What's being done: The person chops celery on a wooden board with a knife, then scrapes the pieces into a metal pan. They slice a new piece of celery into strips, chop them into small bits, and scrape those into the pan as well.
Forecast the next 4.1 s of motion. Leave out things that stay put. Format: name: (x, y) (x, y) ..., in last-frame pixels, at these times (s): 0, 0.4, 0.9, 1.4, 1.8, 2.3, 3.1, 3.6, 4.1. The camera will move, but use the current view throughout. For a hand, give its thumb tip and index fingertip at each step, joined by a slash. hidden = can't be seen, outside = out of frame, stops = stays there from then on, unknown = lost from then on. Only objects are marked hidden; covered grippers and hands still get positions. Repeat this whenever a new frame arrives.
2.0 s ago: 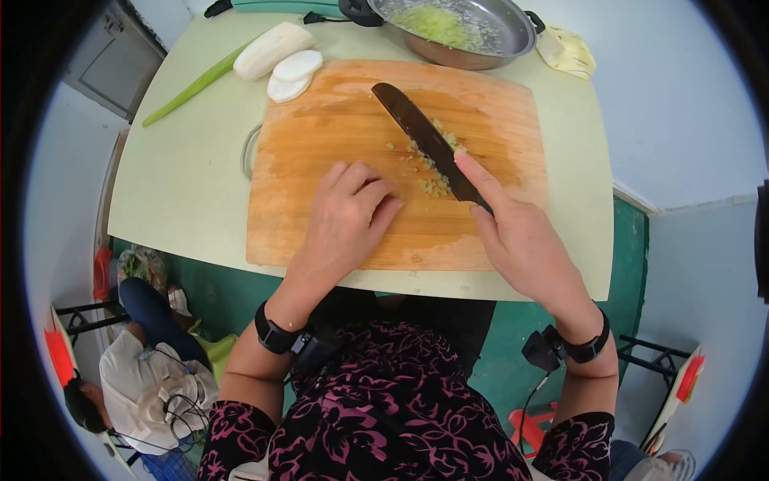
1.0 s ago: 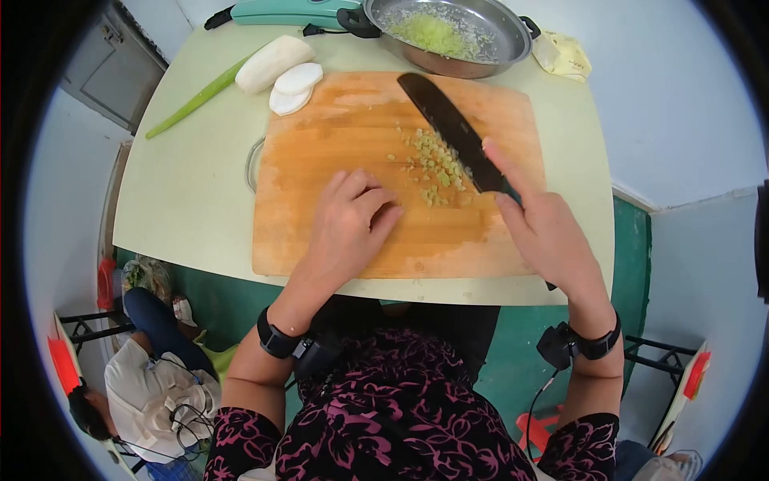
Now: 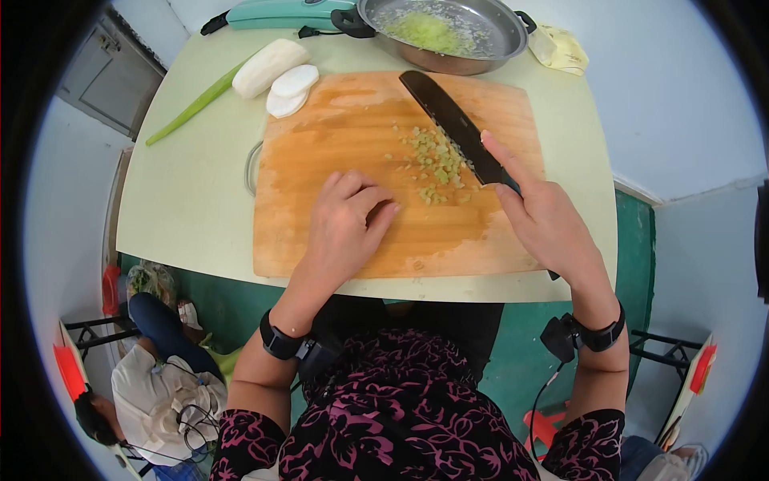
black kitchen knife: (467, 144) (448, 159) (413, 159) (426, 156) (439, 154) (455, 148) (486, 128) (479, 141) (437, 173)
chopped celery bits: (436, 161) (436, 161) (436, 161) (436, 161) (436, 161) (436, 161) (436, 161) (436, 161) (451, 147)
left hand: (389, 207)/(385, 198) (380, 197)/(376, 194) (371, 193)/(366, 193) stops
right hand: (502, 190)/(487, 138) (485, 204)/(465, 148) (459, 212)/(430, 156) (473, 206)/(451, 150) (479, 198)/(459, 143) (494, 192)/(475, 140) (522, 179)/(506, 125) (510, 183)/(496, 131) (487, 238)/(471, 188)

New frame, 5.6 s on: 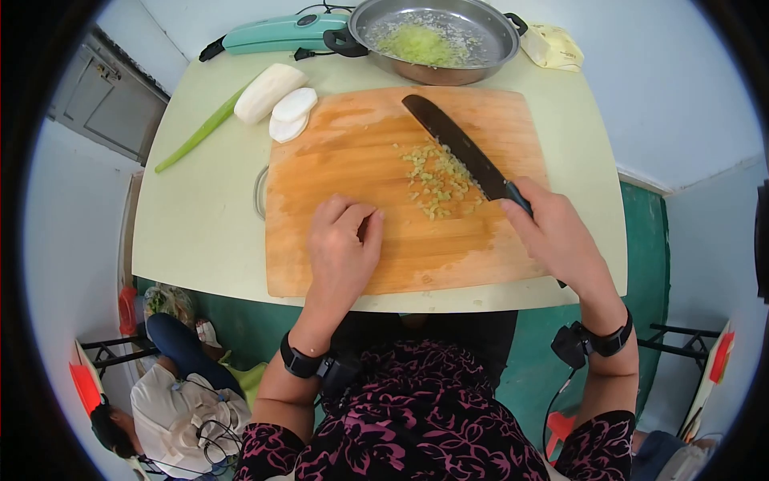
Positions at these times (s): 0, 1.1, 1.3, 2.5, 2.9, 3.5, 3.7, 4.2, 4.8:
black kitchen knife: (475, 162) (459, 165) (459, 171) (452, 180) (465, 154) (464, 165) (463, 166) (475, 152) (488, 156)
right hand: (509, 203)/(516, 203) (494, 207)/(502, 201) (493, 208)/(501, 200) (491, 221)/(498, 212) (494, 207)/(502, 199) (502, 203)/(507, 198) (499, 204)/(503, 194) (512, 197)/(516, 194) (518, 196)/(524, 193)

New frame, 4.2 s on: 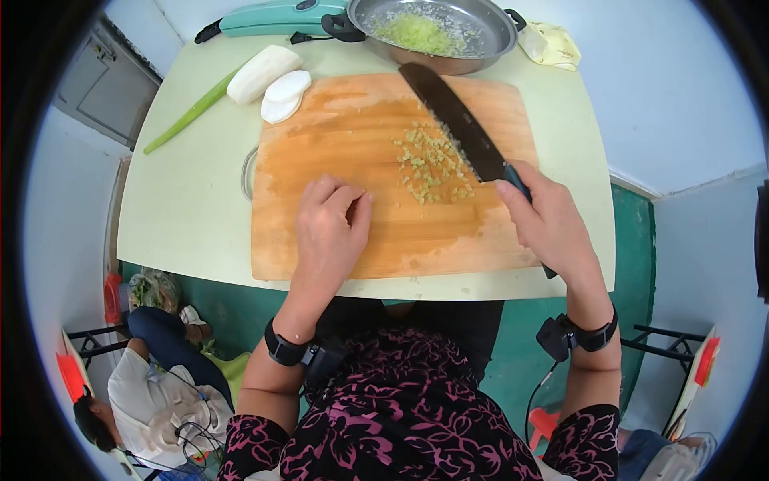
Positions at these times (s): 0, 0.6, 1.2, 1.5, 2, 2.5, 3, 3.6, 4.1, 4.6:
black kitchen knife: (469, 137) (481, 142) (506, 155) (510, 158) (513, 187) (508, 177) (461, 195) (454, 191) (464, 188) (484, 191)
chopped celery bits: (433, 162) (433, 162) (433, 162) (433, 162) (433, 162) (433, 162) (440, 148) (448, 145) stops
left hand: (363, 194)/(357, 194) (363, 194)/(360, 194) (471, 267)/(490, 178) (472, 268)/(485, 180) (472, 215)/(471, 130) (397, 117)/(395, 102) (422, 209)/(447, 142) (443, 217)/(466, 145) unknown
right hand: (504, 183)/(508, 181) (510, 183)/(516, 181) (524, 185)/(512, 187) (531, 196)/(517, 194) (549, 233)/(525, 226) (528, 245)/(527, 217) (512, 228)/(489, 192) (508, 223)/(483, 193) (516, 224)/(494, 192) (535, 230)/(517, 195)

